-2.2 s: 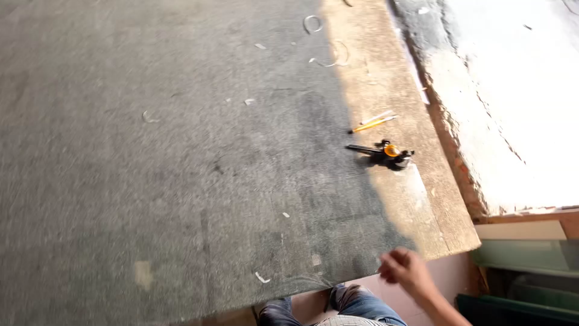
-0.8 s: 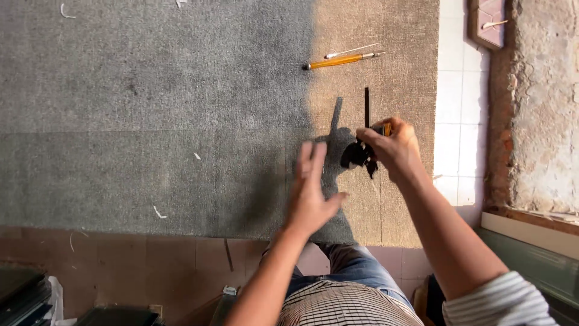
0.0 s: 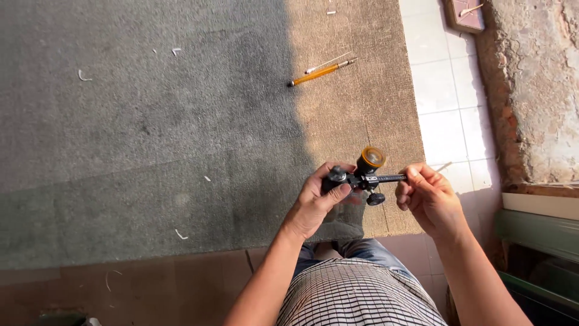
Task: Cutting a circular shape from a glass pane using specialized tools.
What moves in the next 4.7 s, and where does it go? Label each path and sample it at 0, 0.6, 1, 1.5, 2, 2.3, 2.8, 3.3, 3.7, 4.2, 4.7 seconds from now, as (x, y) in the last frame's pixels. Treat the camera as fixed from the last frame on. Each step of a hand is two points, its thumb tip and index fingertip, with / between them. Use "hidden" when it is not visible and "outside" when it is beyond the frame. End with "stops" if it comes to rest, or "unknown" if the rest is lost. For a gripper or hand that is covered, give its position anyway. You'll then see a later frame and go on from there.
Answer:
black circle glass cutter with orange knob: (364, 178) (372, 166) (368, 146) (371, 142) (371, 142) (372, 142) (372, 142) (373, 143) (372, 139) (365, 135) (377, 145)
left hand: (353, 185)/(354, 164) (365, 183)/(346, 153) (358, 158)/(341, 134) (355, 157)/(344, 130) (356, 158)/(342, 126) (356, 156)/(343, 128) (356, 158)/(343, 128) (356, 160)/(345, 131) (352, 158)/(344, 129) (351, 154)/(343, 131) (354, 159)/(341, 132)
right hand: (411, 169)/(403, 172) (426, 161)/(422, 164) (412, 143)/(410, 147) (406, 135)/(410, 132) (409, 136)/(412, 132) (409, 135)/(412, 131) (407, 135)/(410, 132) (405, 135)/(410, 133) (405, 132)/(411, 128) (366, 144)/(374, 130) (412, 145)/(414, 136)

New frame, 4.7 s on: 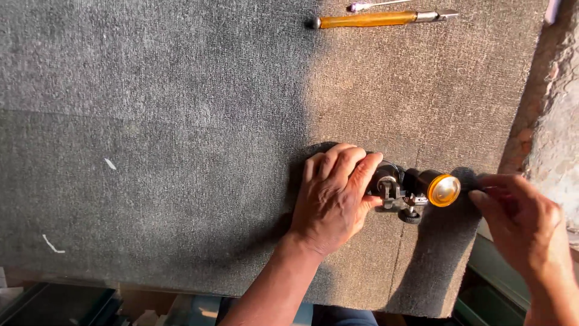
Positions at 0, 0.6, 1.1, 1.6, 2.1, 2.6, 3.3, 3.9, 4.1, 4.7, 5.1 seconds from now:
black circle glass cutter with orange knob: (422, 188) (427, 188) (403, 154) (398, 150) (424, 186) (420, 198) (420, 191) (411, 163) (421, 185) (411, 199) (394, 195)
right hand: (470, 198)/(477, 185) (467, 192)/(465, 188) (412, 85)/(431, 61) (398, 84)/(404, 69) (479, 181)/(485, 173) (476, 201)/(474, 203) (485, 181)/(486, 172) (453, 95)/(465, 77) (496, 166)/(494, 167) (402, 221)/(424, 206) (386, 209)/(399, 196)

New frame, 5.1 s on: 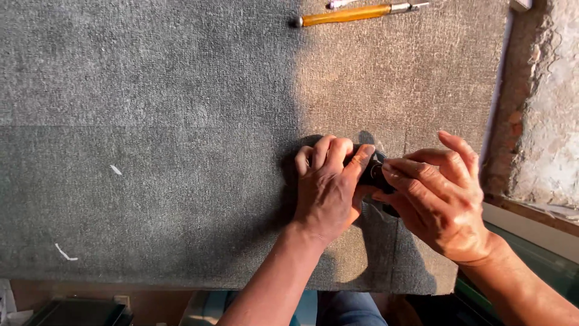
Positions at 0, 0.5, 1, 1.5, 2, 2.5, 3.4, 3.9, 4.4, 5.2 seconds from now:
long cotton swab: (342, 3) (342, 3) (342, 3) outside (452, 305) (367, 238) (458, 303) (368, 213) (360, 222) (488, 152)
left hand: (363, 182)/(370, 150) (381, 184)/(374, 148) (285, 166)/(244, 117) (265, 143)/(213, 100) unknown
right hand: (376, 189)/(387, 175) (385, 161)/(397, 170) outside outside outside/(448, 322) (363, 266)/(368, 260) outside (359, 238)/(363, 237) (360, 255)/(358, 257) (458, 186)/(457, 180)

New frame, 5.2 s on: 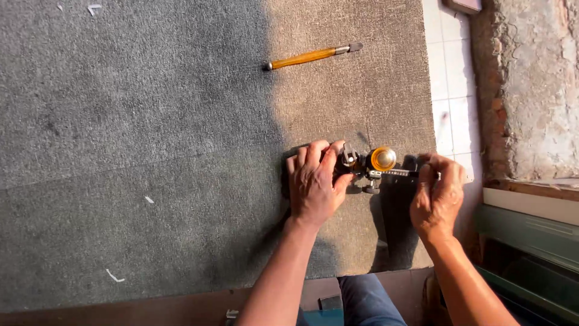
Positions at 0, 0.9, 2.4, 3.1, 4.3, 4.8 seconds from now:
black circle glass cutter with orange knob: (371, 167) (361, 177) (364, 131) (366, 126) (345, 178) (344, 181)
long cotton swab: (438, 136) (402, 179) (358, 8) (311, 28) (386, 185) (345, 134)
left hand: (352, 178)/(342, 146) (333, 208)/(326, 194) (269, 177)/(262, 167) (264, 180)/(254, 169) (348, 218)/(341, 230) (336, 221)/(324, 224)
right hand: (428, 168)/(426, 164) (419, 208)/(420, 216) (371, 16)/(373, 21) (329, 33)/(339, 33) (416, 204)/(412, 203) (398, 135)/(370, 129)

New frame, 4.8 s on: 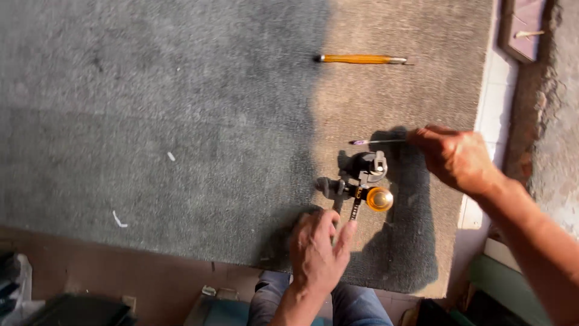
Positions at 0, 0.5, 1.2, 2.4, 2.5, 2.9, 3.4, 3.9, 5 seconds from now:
black circle glass cutter with orange knob: (366, 186) (362, 186) (362, 186) (380, 185) (388, 182) (389, 146) (333, 159) (345, 162) (415, 157)
long cotton swab: (378, 141) (359, 152) (402, 138) (356, 104) stops
left hand: (351, 222)/(336, 221) (265, 170)/(251, 161) (268, 167)/(248, 155) (230, 149)/(201, 134) (230, 147)/(203, 133) (232, 143)/(198, 125) (227, 143)/(190, 125) stops
right hand: (430, 156)/(403, 143) (388, 126)/(367, 125) (435, 166)/(436, 163) (405, 238)/(394, 253) (432, 223)/(422, 236) (405, 90)/(419, 107) (287, 153)/(302, 151) (298, 159)/(316, 147) (442, 137)/(457, 122)

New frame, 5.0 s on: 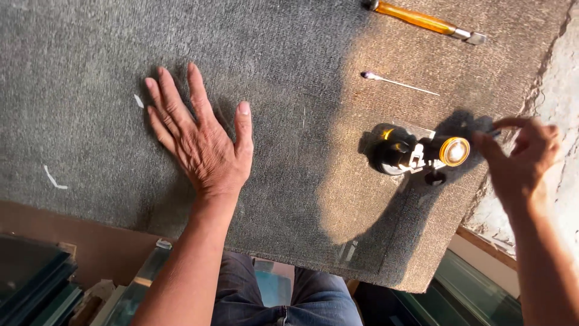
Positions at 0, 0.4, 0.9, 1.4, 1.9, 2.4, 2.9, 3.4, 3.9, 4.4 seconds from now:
black circle glass cutter with orange knob: (431, 152) (410, 181) (383, 174) (379, 152) (381, 143) (385, 139) (385, 139) (383, 136) (395, 158) outside
yellow-handled pen glass cutter: (427, 22) (427, 22) (427, 22) (427, 22) (427, 22) (427, 22) (427, 22) (427, 22) (427, 22) (476, 48)
left hand: (243, 104)/(190, 67) (243, 104)/(192, 65) (243, 101)/(193, 63) (245, 98)/(195, 59) (248, 96)/(195, 58) (252, 98)/(196, 58) (307, 121)/(290, 108) (354, 99)/(351, 112) (383, 109)/(390, 126) outside
right hand: (473, 139)/(497, 127) (433, 213)/(439, 233) (352, 201)/(337, 229) (343, 140)/(318, 171) (350, 120)/(317, 149) (350, 120)/(307, 152) (441, 126)/(435, 109) (416, 163)/(425, 149) (461, 134)/(468, 122) (470, 73)/(483, 61)

